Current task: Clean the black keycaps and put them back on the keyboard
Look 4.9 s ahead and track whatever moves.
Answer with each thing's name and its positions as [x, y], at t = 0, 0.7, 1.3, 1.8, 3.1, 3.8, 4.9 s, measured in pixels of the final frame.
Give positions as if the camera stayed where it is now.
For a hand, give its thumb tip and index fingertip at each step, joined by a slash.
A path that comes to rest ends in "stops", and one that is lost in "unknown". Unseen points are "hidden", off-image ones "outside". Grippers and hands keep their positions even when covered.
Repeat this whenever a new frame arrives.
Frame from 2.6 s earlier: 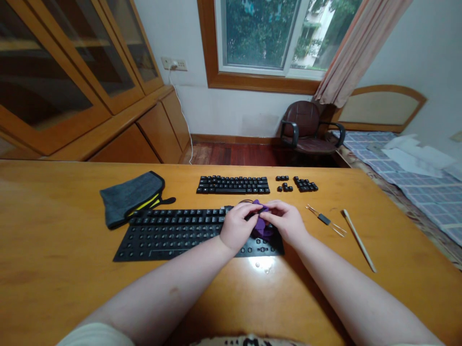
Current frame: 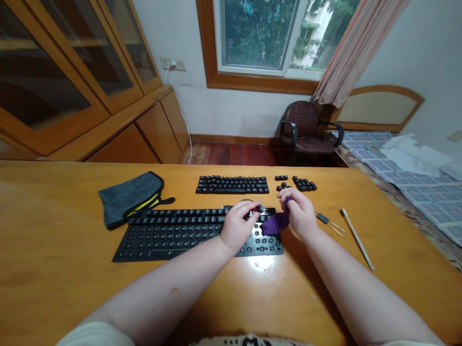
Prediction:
purple cleaning cloth: [276, 221] [292, 213] hidden hidden [291, 232] [313, 191] [292, 248]
black keycap: [260, 208] [275, 211] [263, 223] [263, 223] hidden hidden hidden
left hand: [256, 212]/[261, 204] [254, 212]/[260, 202] [252, 212]/[258, 202] [252, 212]/[259, 203] [257, 218]/[263, 210] [257, 218]/[263, 210] [267, 223]/[272, 215]
right hand: [287, 202]/[279, 202] [277, 215]/[273, 211] [266, 228]/[264, 226] [266, 227]/[263, 225] [269, 215]/[272, 198] [297, 176]/[301, 176] [268, 218]/[271, 220]

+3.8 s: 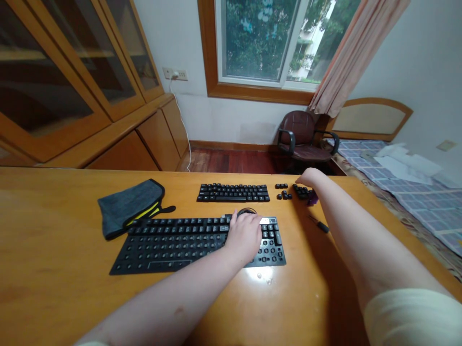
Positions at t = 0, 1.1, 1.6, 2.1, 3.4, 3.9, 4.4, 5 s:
purple cleaning cloth: [313, 199] [295, 258] [279, 224] [267, 229] stops
black keycap: hidden [273, 224] [267, 220] [263, 216] [265, 219] [262, 215] [264, 215] [265, 222]
left hand: [259, 227]/[265, 219] [270, 233]/[274, 224] [265, 226]/[266, 217] [261, 221]/[263, 213] [264, 224]/[266, 216] [261, 220]/[262, 210] [261, 219]/[264, 212] [263, 223]/[261, 218]
right hand: [296, 185]/[301, 184] [270, 228]/[273, 229] [278, 214]/[276, 205] [272, 221]/[266, 213] [271, 222]/[270, 219] [270, 224]/[268, 218] [270, 223]/[267, 213] [269, 226]/[267, 220]

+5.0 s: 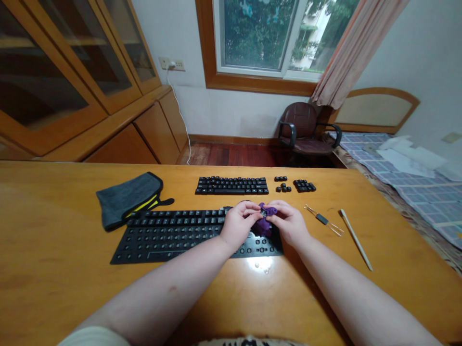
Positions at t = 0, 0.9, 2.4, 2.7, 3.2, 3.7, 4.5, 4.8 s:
purple cleaning cloth: [264, 221] hidden [277, 210] stops
black keycap: [263, 213] [259, 210] [263, 217] [258, 220] [257, 226] hidden hidden hidden
left hand: [261, 214]/[259, 209] [260, 215]/[258, 209] [265, 223]/[269, 214] [256, 223]/[265, 216] [258, 227]/[261, 225] [257, 229]/[257, 229] [255, 228]/[254, 232] [255, 231]/[255, 235]

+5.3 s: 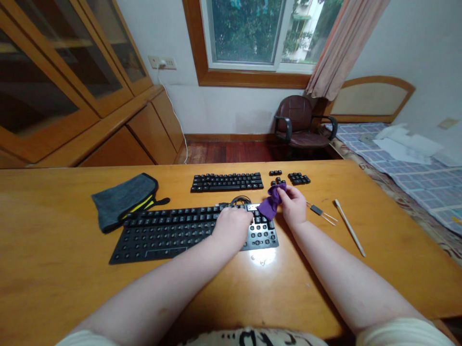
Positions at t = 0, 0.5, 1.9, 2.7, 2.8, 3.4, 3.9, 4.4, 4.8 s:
black keycap: [280, 172] [280, 172] [280, 172] [280, 172] [280, 172] [280, 172] [279, 172] [258, 208] [253, 208]
left hand: [247, 222]/[248, 226] [252, 226]/[253, 229] [250, 222]/[253, 224] [255, 220]/[254, 221] [257, 220]/[256, 220] [257, 217]/[258, 218] [257, 217]/[259, 217] [259, 214]/[262, 199] [257, 211]/[260, 207]
right hand: [279, 189]/[277, 187] [279, 189]/[277, 188] [279, 189]/[277, 188] [284, 190]/[280, 188] [290, 189]/[287, 186] [287, 174]/[284, 167] [284, 172]/[282, 170] [264, 210]/[262, 208] [263, 205]/[261, 199]

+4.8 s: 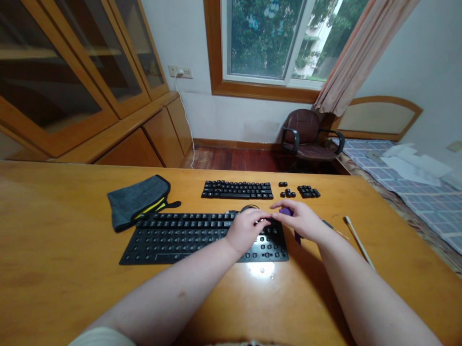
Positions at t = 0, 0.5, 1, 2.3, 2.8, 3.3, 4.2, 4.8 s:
purple cleaning cloth: [287, 214] [273, 218] [269, 231] [266, 223] [263, 225] [265, 226] stops
black keycap: [267, 219] [266, 210] [267, 215] [267, 211] [267, 212] [267, 211] [263, 215] [262, 216]
left hand: [269, 222]/[272, 217] [263, 213]/[264, 207] [264, 217]/[264, 214] [264, 213]/[265, 206] [263, 215]/[266, 212] [263, 214]/[267, 210] [262, 218]/[268, 211] [263, 222]/[264, 208]
right hand: [276, 216]/[273, 210] [273, 209]/[267, 200] [270, 217]/[266, 211] [272, 212]/[269, 204] [268, 218]/[266, 208] [270, 216]/[268, 211] [267, 217]/[266, 209] [267, 215]/[266, 214]

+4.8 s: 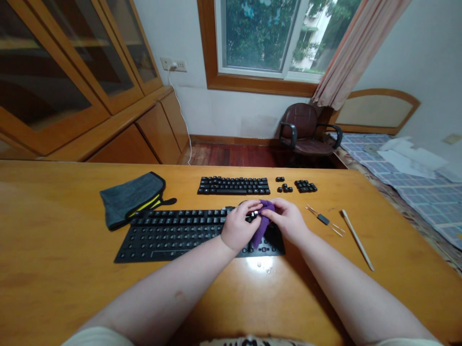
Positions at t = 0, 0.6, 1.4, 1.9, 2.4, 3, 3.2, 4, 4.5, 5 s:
purple cleaning cloth: [262, 224] [271, 212] [279, 201] [279, 201] [278, 201] [289, 196] [310, 190] [288, 206] [271, 219] [268, 237]
black keycap: [257, 211] [260, 207] [252, 223] hidden hidden hidden hidden hidden hidden hidden
black keycap: [282, 179] [282, 179] [282, 179] [282, 179] [282, 179] [282, 179] [282, 179] [283, 177] [254, 221] [250, 238]
black keyboard: [201, 234] [201, 234] [201, 234] [201, 234] [201, 234] [201, 234] [202, 233] [205, 233] [213, 232] [214, 231]
left hand: [260, 217]/[260, 204] [262, 212]/[262, 203] [248, 224]/[255, 225] [247, 225]/[253, 227] [249, 230]/[249, 233] [253, 254]/[254, 221] [239, 263]/[242, 225] [222, 265]/[230, 215] [237, 253]/[242, 219] [243, 245]/[246, 233]
right hand: [263, 210]/[262, 210] [280, 197]/[274, 198] [288, 193]/[284, 193] [286, 193]/[283, 195] [286, 194]/[283, 195] [304, 186]/[296, 186] [313, 172]/[309, 173] [285, 178]/[285, 177] [258, 222]/[256, 217] [259, 240]/[255, 226]

